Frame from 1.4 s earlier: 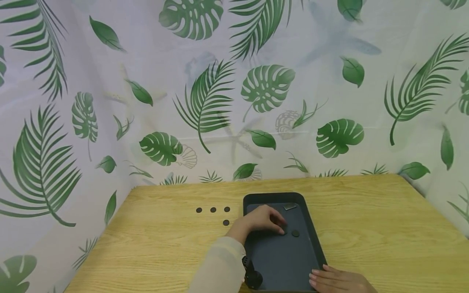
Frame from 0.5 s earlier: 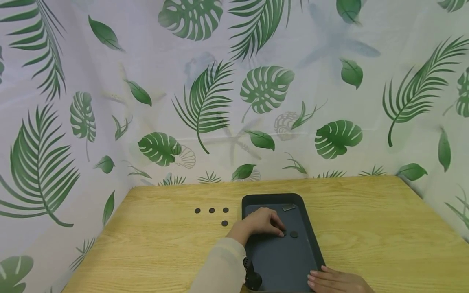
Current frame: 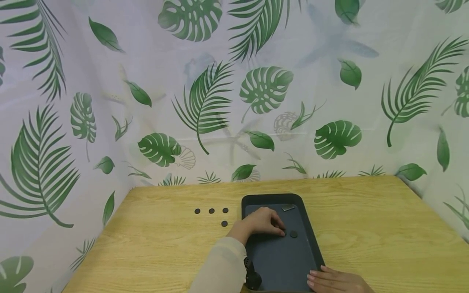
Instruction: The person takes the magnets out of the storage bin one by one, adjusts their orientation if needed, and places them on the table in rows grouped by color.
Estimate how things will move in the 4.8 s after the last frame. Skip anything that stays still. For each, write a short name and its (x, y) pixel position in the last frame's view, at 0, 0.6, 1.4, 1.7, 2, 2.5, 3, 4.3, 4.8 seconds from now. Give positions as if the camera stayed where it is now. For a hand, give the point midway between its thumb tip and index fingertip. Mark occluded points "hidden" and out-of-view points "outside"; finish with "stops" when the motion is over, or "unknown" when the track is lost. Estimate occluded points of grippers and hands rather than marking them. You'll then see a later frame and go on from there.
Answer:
black round magnet: (284, 232) (283, 221) (261, 215) (245, 212) (229, 213) (212, 216) (210, 221) stops
left hand: (287, 224) (285, 216) (265, 211) (253, 209) (238, 209) (222, 212) (220, 215) (223, 210) (238, 202)

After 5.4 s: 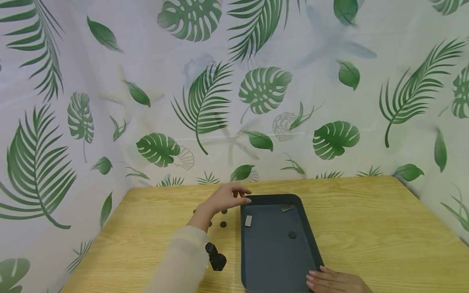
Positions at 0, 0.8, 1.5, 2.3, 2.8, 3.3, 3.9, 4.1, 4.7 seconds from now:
black round magnet: (292, 235) (292, 235) (292, 235) (292, 236) (292, 242) (291, 246) (291, 247) (290, 241) (288, 236)
left hand: (257, 193) (288, 200) (297, 219) (295, 228) (294, 234) (294, 237) (293, 237) (293, 233) (290, 228)

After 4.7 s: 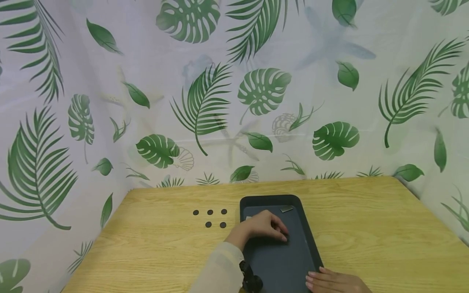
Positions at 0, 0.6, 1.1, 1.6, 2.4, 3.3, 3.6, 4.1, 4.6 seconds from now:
black round magnet: (287, 238) (280, 230) (263, 225) (238, 220) (201, 216) (193, 223) stops
left hand: (289, 229) (283, 224) (269, 220) (247, 213) (214, 211) (206, 216) stops

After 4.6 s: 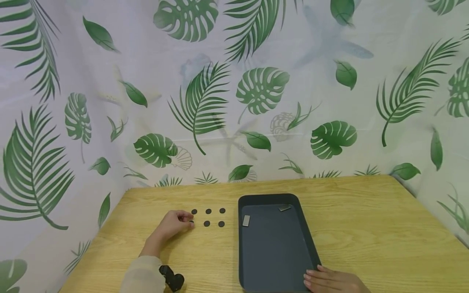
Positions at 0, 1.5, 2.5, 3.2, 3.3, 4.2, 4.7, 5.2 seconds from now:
silver rectangular magnet: (246, 221) (246, 221) (247, 217) (263, 238) (262, 238) (261, 235) (246, 226) (222, 229)
left hand: (205, 214) (248, 206) (254, 218) (268, 231) (268, 233) (264, 230) (253, 218) (231, 221)

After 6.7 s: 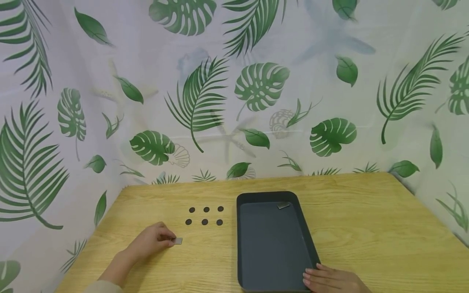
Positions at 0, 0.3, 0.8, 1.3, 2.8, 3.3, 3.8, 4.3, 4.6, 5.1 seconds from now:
silver rectangular magnet: (284, 205) (284, 205) (284, 205) (284, 205) (284, 205) (284, 205) (284, 205) (284, 208) (287, 211) (287, 219)
left hand: (189, 232) (185, 232) (183, 234) (183, 234) (232, 199) (261, 193) (284, 194) (288, 201) (290, 207) (288, 216)

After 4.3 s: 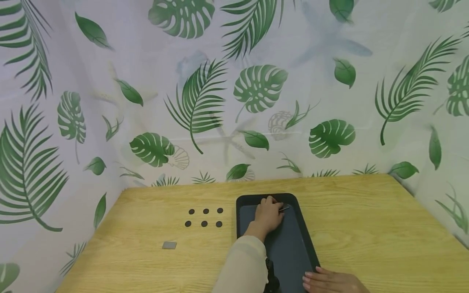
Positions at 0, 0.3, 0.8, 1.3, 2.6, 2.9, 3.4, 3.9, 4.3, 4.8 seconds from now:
silver rectangular magnet: (284, 209) (286, 212) (287, 221) (283, 221) (271, 225) (266, 220) (242, 220) (217, 229) (211, 238) (206, 244)
left hand: (287, 203) (289, 208) (288, 218) (287, 214) (274, 219) (269, 215) (247, 217) (226, 223) (220, 231) (216, 237)

